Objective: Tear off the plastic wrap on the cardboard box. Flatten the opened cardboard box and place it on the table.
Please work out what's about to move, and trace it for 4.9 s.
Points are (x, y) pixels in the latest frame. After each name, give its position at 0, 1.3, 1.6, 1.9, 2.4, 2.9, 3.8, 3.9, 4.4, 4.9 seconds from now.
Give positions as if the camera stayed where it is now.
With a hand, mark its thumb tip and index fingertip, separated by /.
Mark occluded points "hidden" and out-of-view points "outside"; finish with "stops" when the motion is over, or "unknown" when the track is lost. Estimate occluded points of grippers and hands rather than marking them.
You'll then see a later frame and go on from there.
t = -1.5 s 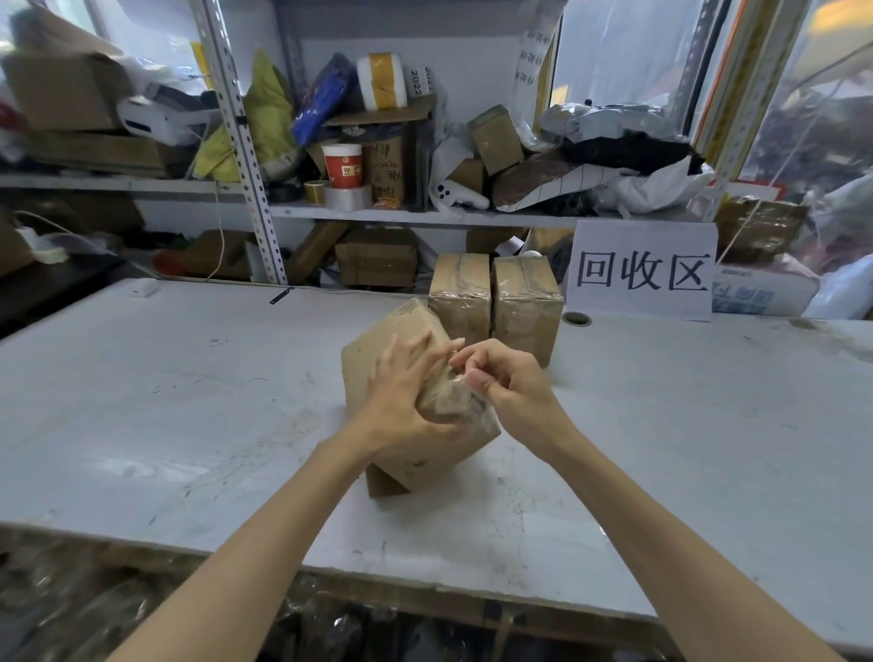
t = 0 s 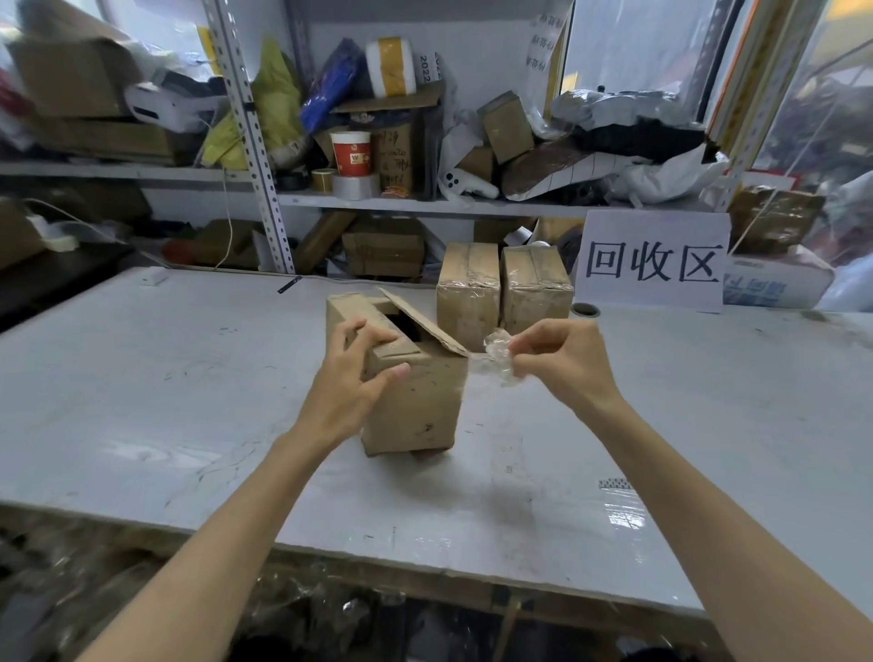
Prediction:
small brown cardboard box: (402, 375) (394, 384) (394, 383) (372, 331) (334, 258) (395, 300) (389, 257) (383, 255) (396, 266) (399, 255)
large wad of clear plastic tape: (499, 356) (509, 445) stops
left hand: (407, 366)/(401, 341) (391, 353)/(343, 329) (386, 347)/(373, 350) (323, 303)/(346, 320) (271, 269)/(272, 261) (368, 298)/(306, 277) (284, 236)/(299, 232) (276, 234)/(294, 237) (316, 268)/(313, 223) (376, 313)/(323, 211)
right hand: (512, 369)/(505, 350) (495, 424)/(502, 408) (402, 339)/(440, 334) (424, 317)/(423, 322) (411, 274)/(456, 243) (441, 302)/(481, 256) (478, 238)/(495, 222) (471, 278)/(481, 246) (514, 216)/(485, 236) (469, 295)/(479, 230)

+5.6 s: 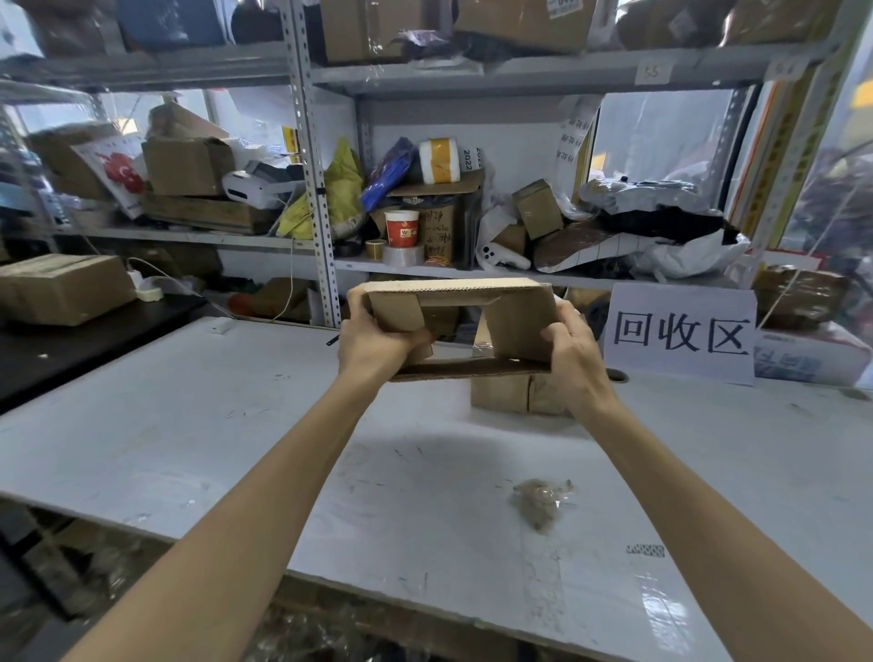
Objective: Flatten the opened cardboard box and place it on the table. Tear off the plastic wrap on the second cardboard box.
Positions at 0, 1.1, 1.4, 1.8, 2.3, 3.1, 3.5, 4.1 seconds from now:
small brown cardboard box: (461, 325) (607, 381) (732, 441) (754, 427) (712, 424) stops
worn taped cardboard box: (548, 393) (548, 393) (548, 393) (548, 393) (548, 393) (563, 364) (578, 359) (552, 376)
left hand: (436, 327)/(377, 282) (538, 335)/(540, 324) (674, 422)/(618, 371) (720, 437)/(674, 388) (683, 425)/(667, 406) (542, 403)/(544, 393) (542, 390)/(549, 381) (568, 371)/(489, 308)
right hand: (548, 323)/(529, 301) (661, 395)/(714, 347) (789, 467)/(839, 410) (797, 443)/(838, 418) (757, 438)/(773, 430) (576, 331)/(592, 345) (571, 349)/(602, 357) (563, 410)/(590, 382)

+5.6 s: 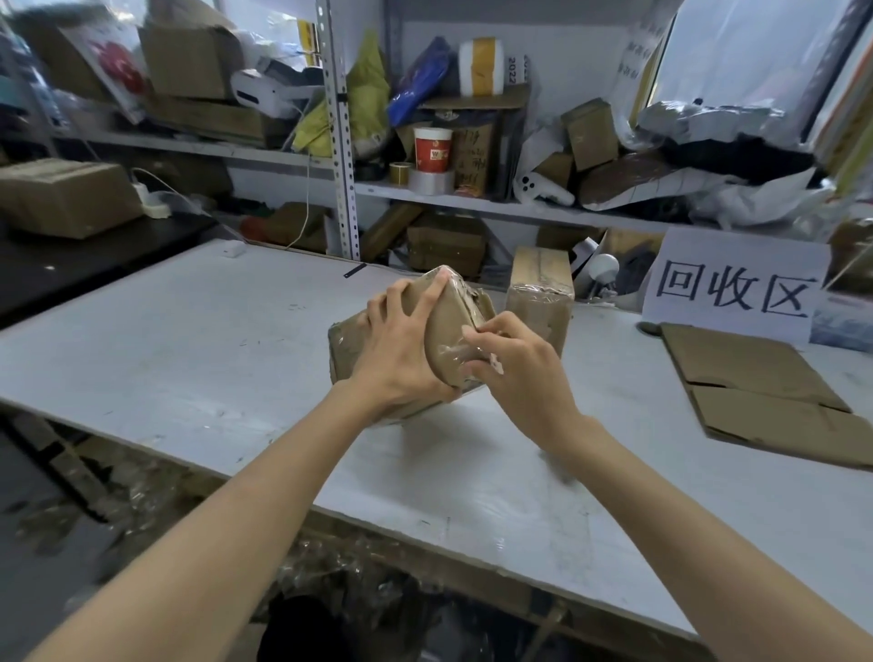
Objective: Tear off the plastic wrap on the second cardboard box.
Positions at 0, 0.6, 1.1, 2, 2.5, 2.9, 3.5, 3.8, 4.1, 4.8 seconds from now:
worn taped cardboard box: (416, 341) (422, 345) (424, 352) (430, 349) (440, 351) (440, 352) (455, 351) (457, 355) (440, 363) (442, 369)
small strip of clear plastic tape: (471, 355) (497, 346) (481, 348) (478, 339) (493, 342) (511, 339) (530, 359) (527, 374) (511, 358) (498, 359)
left hand: (467, 384)/(443, 268) (450, 373)/(422, 268) (473, 349)/(429, 283) (460, 356)/(428, 286) (474, 347)/(449, 283) (482, 371)/(432, 269) (477, 376)/(437, 277) (498, 383)/(450, 271) (466, 373)/(408, 271) (467, 370)/(429, 269)
right hand: (466, 362)/(462, 338) (512, 331)/(526, 328) (478, 347)/(484, 339) (480, 333)/(482, 342) (506, 339)/(507, 344) (503, 340)/(532, 329) (553, 324)/(584, 309) (529, 350)/(529, 341) (533, 363)/(522, 340) (510, 336)/(519, 345)

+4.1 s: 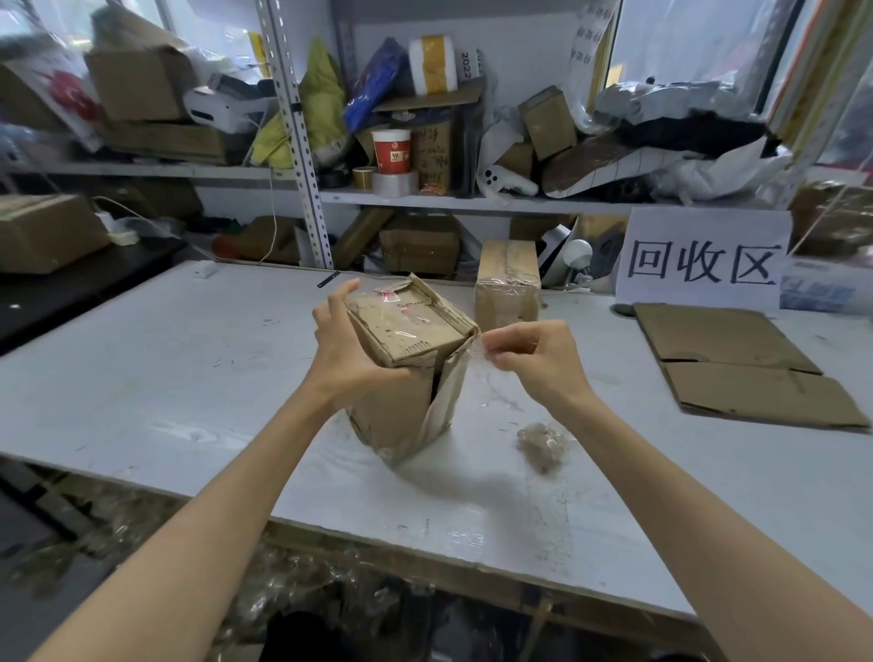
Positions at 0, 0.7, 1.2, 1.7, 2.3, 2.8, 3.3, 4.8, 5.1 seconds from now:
worn taped cardboard box: (409, 366) (411, 372) (384, 337) (373, 340) (416, 339) (418, 360) (420, 377) (411, 379) (413, 380)
small strip of clear plastic tape: (475, 355) (460, 357) (431, 363) (423, 373) (468, 353) (469, 355) (446, 360) (453, 323) (456, 333)
left hand: (429, 375)/(365, 277) (428, 371)/(386, 273) (416, 306)/(353, 271) (395, 311)/(339, 275) (413, 361)/(382, 265) (431, 361)/(379, 291) (440, 324)/(354, 276) (423, 324)/(362, 293) (423, 321)/(360, 294)
right hand: (496, 358)/(484, 336) (470, 333)/(479, 341) (434, 351)/(439, 355) (428, 338)/(437, 322) (480, 331)/(477, 328) (487, 338)/(476, 343) (465, 336)/(465, 330) (445, 339)/(456, 301) (453, 351)/(460, 328)

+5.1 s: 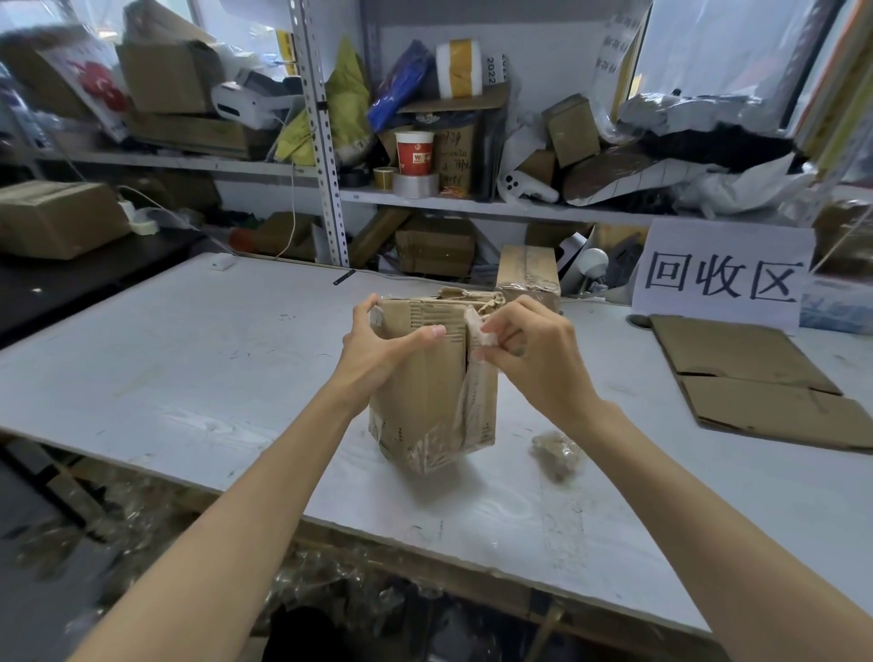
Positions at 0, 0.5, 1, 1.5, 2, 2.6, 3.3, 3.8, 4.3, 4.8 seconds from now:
worn taped cardboard box: (434, 381) (433, 379) (432, 368) (432, 367) (430, 362) (420, 352) (421, 348) (418, 349) (413, 342) (412, 351)
small strip of clear plastic tape: (480, 336) (481, 379) (470, 355) (466, 358) (458, 360) (456, 378) (461, 390) (453, 396) (451, 404) (468, 390)
left hand: (449, 323)/(383, 293) (445, 326)/(385, 292) (443, 369)/(384, 306) (440, 360)/(384, 316) (428, 356)/(378, 326) (420, 346)/(376, 332) (429, 341)/(379, 330) (430, 348)/(371, 328) (449, 343)/(358, 329) (436, 327)/(380, 352)
right hand: (477, 354)/(485, 331) (472, 359)/(486, 341) (473, 364)/(469, 329) (480, 346)/(480, 347) (468, 363)/(465, 360) (457, 404)/(454, 373) (468, 378)/(465, 372) (482, 392)/(459, 398) (443, 403)/(460, 392) (478, 390)/(491, 391)

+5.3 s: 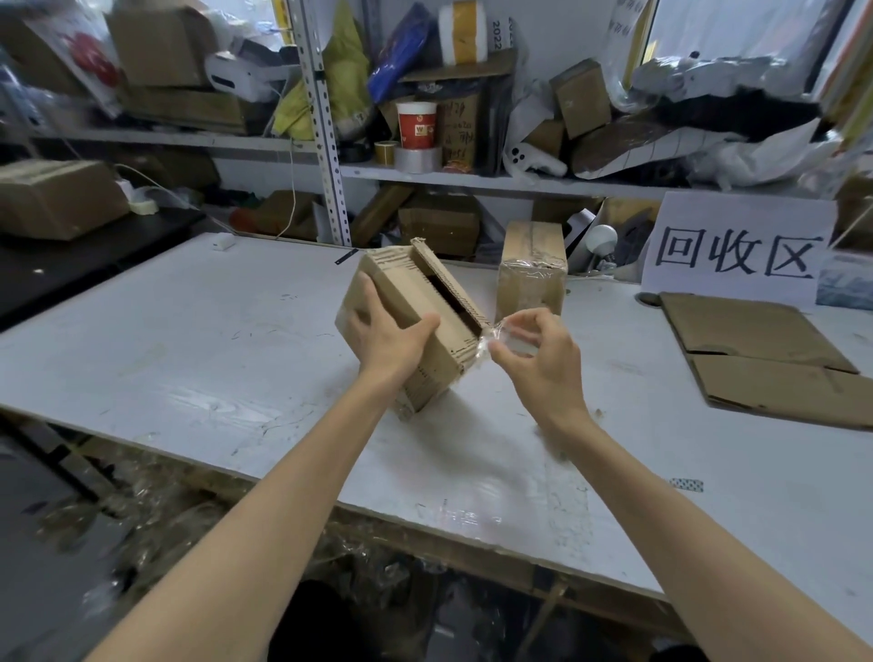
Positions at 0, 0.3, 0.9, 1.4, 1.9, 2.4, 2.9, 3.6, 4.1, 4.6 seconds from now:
worn taped cardboard box: (413, 325) (405, 339) (430, 350) (436, 348) (425, 347) (421, 339) (421, 339) (421, 339) (428, 346) (426, 345)
small strip of clear plastic tape: (488, 341) (463, 346) (491, 324) (512, 324) (552, 315) (539, 315) (574, 379) (570, 397) (507, 375) (509, 428)
left hand: (434, 311)/(358, 272) (459, 310)/(350, 296) (460, 334)/(402, 295) (476, 342)/(421, 299) (451, 325)/(387, 293) (541, 333)/(528, 313) (558, 389)/(554, 385) (515, 338)/(521, 328) (428, 368)/(381, 333) (421, 380)/(383, 331)
right hand: (487, 338)/(507, 322) (464, 356)/(456, 337) (488, 330)/(498, 331) (515, 321)/(516, 304) (553, 315)/(554, 300) (539, 319)/(542, 298) (628, 349)/(643, 339) (592, 404)/(577, 386) (514, 387)/(527, 367) (498, 373)/(486, 342)

